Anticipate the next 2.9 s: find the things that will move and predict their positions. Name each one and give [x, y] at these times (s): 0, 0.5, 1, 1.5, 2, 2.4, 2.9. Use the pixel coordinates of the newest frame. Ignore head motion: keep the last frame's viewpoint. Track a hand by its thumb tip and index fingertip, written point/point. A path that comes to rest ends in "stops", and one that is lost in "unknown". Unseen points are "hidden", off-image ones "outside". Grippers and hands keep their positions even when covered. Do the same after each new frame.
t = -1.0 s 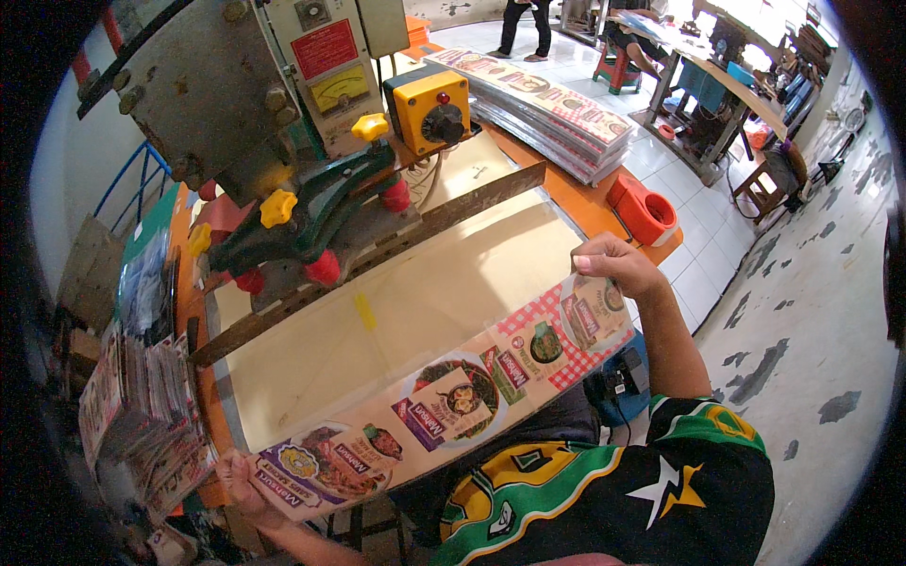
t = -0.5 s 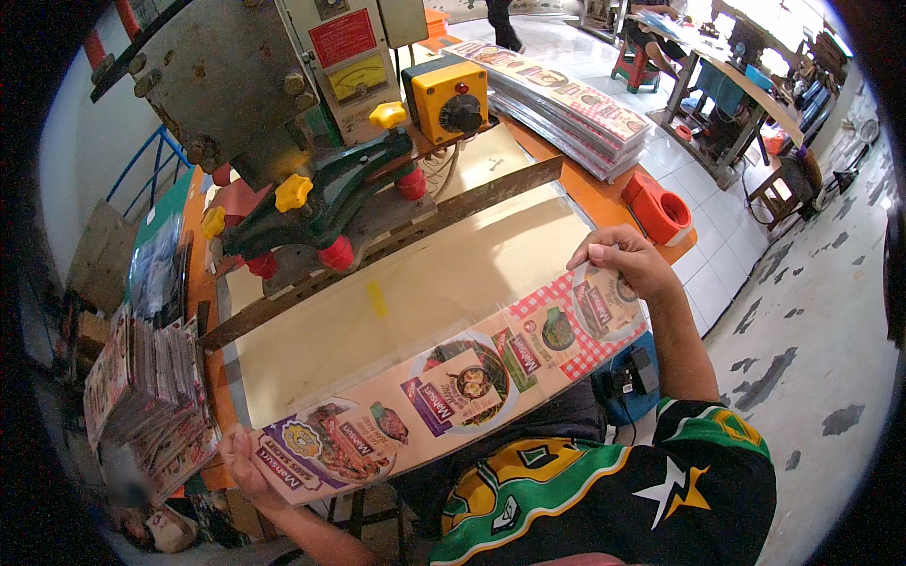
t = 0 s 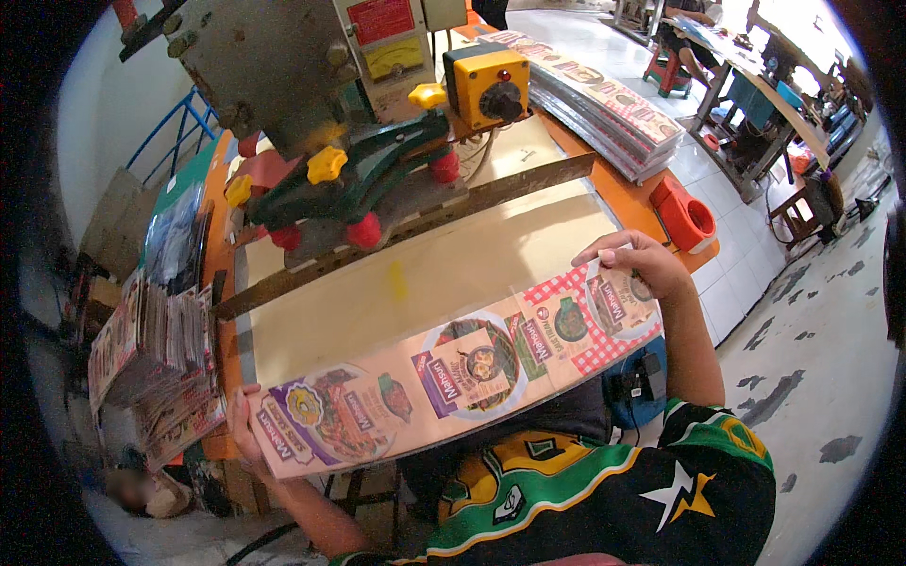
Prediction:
long printed food-label strip in clear plastic sleeve: [462, 371] [462, 371] [447, 322] [444, 319] [430, 291] [423, 275] [426, 275]
left hand: [231, 401]/[244, 390] [237, 387]/[255, 390] [234, 377]/[244, 364] [268, 388]/[269, 381] [273, 346]/[264, 326] [272, 330]/[270, 324] [274, 327]/[272, 316]
right hand: [602, 249]/[581, 259] [605, 245]/[591, 255] [601, 229]/[597, 230] [603, 264]/[598, 257] [571, 238]/[567, 217] [564, 221]/[559, 209] [565, 220]/[560, 210]

